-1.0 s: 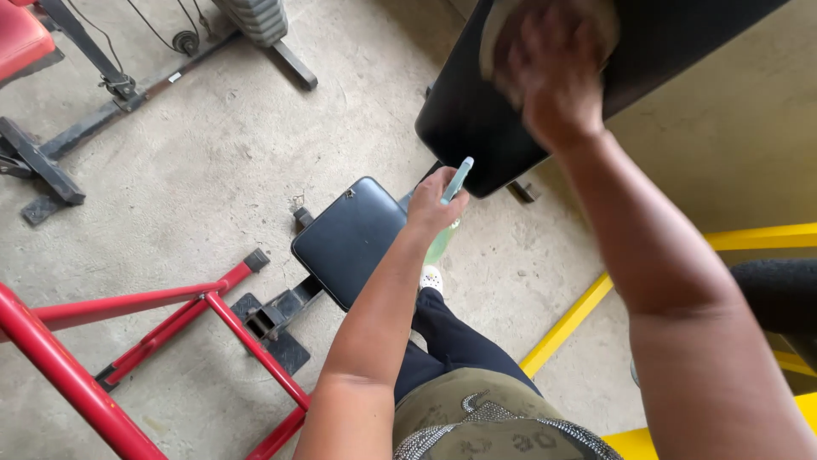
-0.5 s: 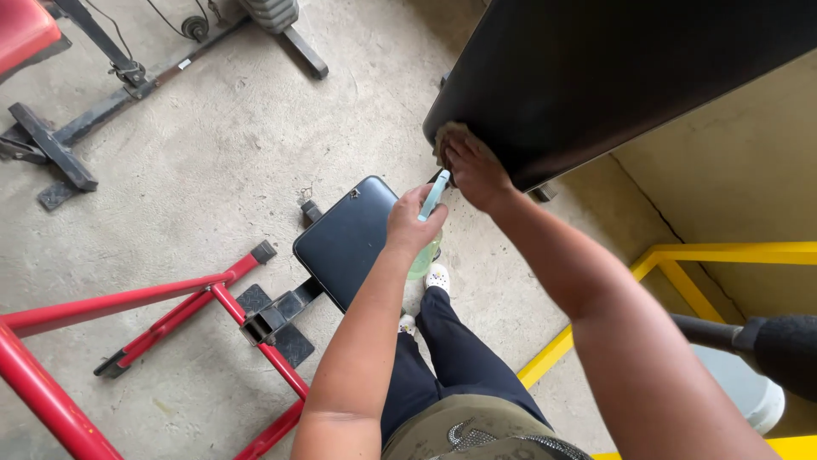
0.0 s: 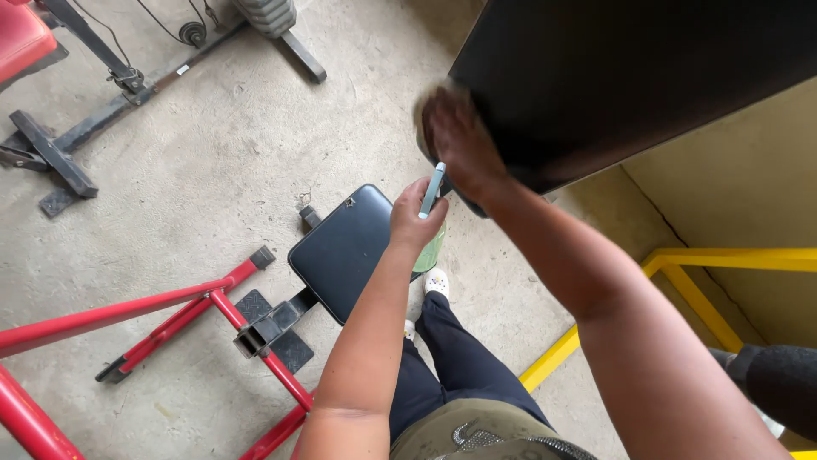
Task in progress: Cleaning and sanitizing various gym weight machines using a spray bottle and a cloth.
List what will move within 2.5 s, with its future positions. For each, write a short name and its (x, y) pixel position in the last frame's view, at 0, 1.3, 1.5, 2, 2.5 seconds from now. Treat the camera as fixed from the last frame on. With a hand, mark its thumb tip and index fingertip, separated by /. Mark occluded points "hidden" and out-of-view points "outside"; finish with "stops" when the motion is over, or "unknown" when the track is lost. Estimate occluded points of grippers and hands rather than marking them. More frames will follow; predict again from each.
green spray bottle with light blue trigger: (430, 230) (431, 306) (437, 303) (444, 302) (446, 316)
round mauve cloth with white fringe: (442, 118) (437, 247) (403, 210) (455, 261) (414, 240)
left hand: (443, 199)/(437, 181) (434, 285)/(422, 277) (438, 283)/(424, 274) (443, 274)/(436, 278) (444, 291)/(435, 293)
right hand: (447, 148)/(439, 125) (436, 268)/(432, 244) (406, 228)/(399, 206) (465, 282)/(453, 271) (413, 260)/(405, 238)

